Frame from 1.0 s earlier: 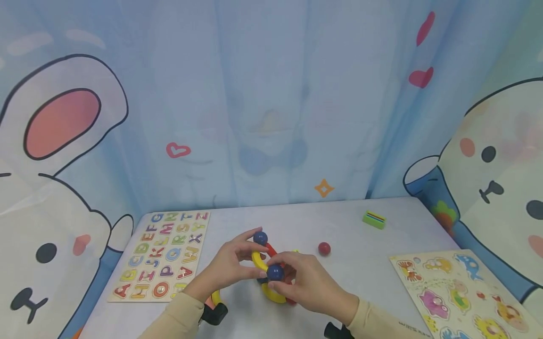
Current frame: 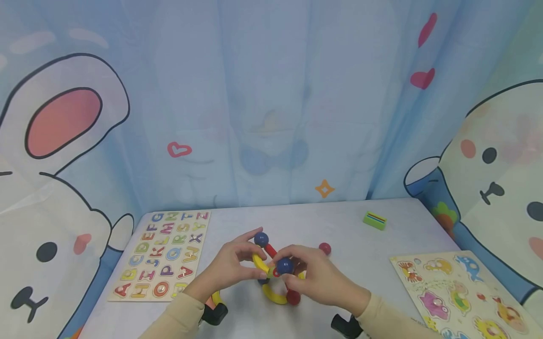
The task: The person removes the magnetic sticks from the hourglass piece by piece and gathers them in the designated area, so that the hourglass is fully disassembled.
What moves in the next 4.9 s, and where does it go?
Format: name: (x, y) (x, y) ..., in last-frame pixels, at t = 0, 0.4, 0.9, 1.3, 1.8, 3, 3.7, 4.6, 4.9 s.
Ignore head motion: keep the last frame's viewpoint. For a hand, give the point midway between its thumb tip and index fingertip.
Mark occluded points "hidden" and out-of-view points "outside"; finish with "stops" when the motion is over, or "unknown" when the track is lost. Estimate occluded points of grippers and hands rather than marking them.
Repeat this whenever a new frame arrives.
blue magnetic ball: (285, 267) (342, 235) (339, 249) stops
curved yellow magnetic stick: (260, 264) (260, 263) (258, 265) (258, 263) (258, 263) (257, 264) (257, 264) (246, 264) (233, 274)
left hand: (282, 263) (282, 263) (282, 264) (284, 261) (283, 262) (279, 258) (280, 258) (270, 260) (257, 269)
right hand: (294, 265) (349, 234) (350, 245) (352, 247) (344, 231) (278, 238) stops

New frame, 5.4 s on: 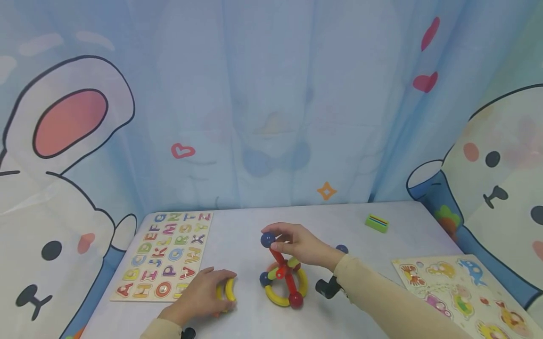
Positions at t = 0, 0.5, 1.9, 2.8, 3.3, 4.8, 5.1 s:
blue magnetic ball: (268, 240) (269, 240) (276, 231) (357, 246) (351, 250) stops
left hand: (253, 287) (263, 272) (298, 254) (293, 256) (300, 266) stops
right hand: (282, 239) (283, 238) (289, 230) (365, 244) (362, 249) (307, 259) (302, 259)

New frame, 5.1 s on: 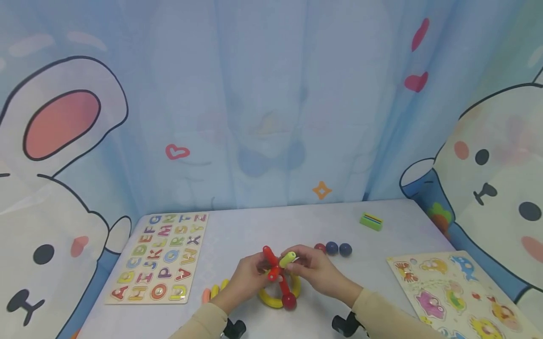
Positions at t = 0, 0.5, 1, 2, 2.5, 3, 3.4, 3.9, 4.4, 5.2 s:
light green magnetic stick: (288, 259) (300, 253) (338, 265) (330, 273) stops
red magnetic stick: (273, 275) (273, 275) (273, 275) (273, 275) (273, 275) (281, 275) (283, 268) (309, 254) (342, 267) (339, 274)
right hand: (298, 258) (312, 247) (345, 260) (338, 272) (340, 264) (295, 272) (295, 267) (319, 247) (351, 266) (347, 271)

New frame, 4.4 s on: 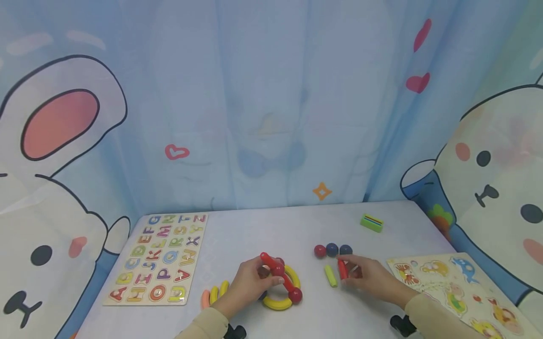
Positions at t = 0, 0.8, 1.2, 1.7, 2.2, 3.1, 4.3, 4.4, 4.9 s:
red magnetic stick: (267, 259) (267, 259) (267, 259) (267, 259) (268, 260) (302, 248) (347, 277) stops
right hand: (351, 268) (348, 273) (353, 273) (302, 253) (283, 261) (314, 245) (357, 273) (358, 273) (337, 259)

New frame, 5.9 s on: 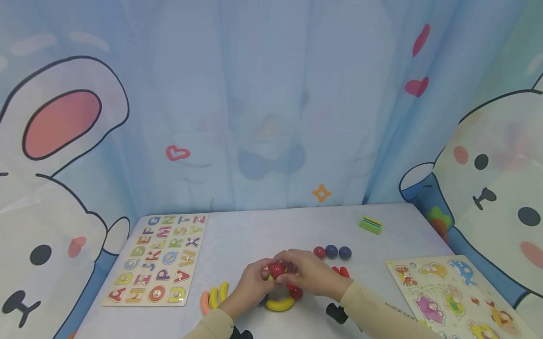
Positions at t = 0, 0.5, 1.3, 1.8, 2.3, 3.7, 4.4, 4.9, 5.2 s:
red magnetic ball: (277, 270) (278, 270) (300, 251) (357, 243) (357, 249) stops
right hand: (289, 269) (289, 268) (312, 246) (365, 242) (366, 248) (317, 265) (298, 282) stops

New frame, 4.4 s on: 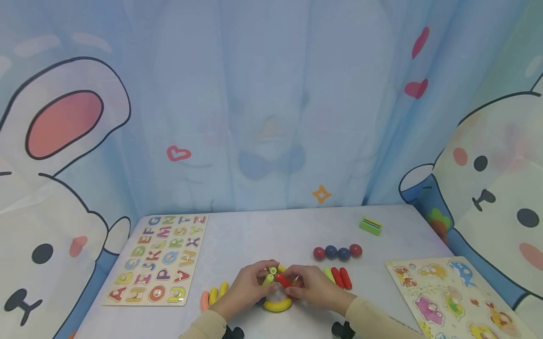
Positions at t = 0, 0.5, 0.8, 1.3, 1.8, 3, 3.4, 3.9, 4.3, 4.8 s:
red magnetic stick: (283, 281) (286, 281) (286, 280) (286, 280) (287, 278) (360, 270) (362, 276) stops
right hand: (298, 282) (299, 283) (299, 282) (300, 281) (299, 275) (368, 268) (370, 274) (372, 274) (342, 275) (304, 285)

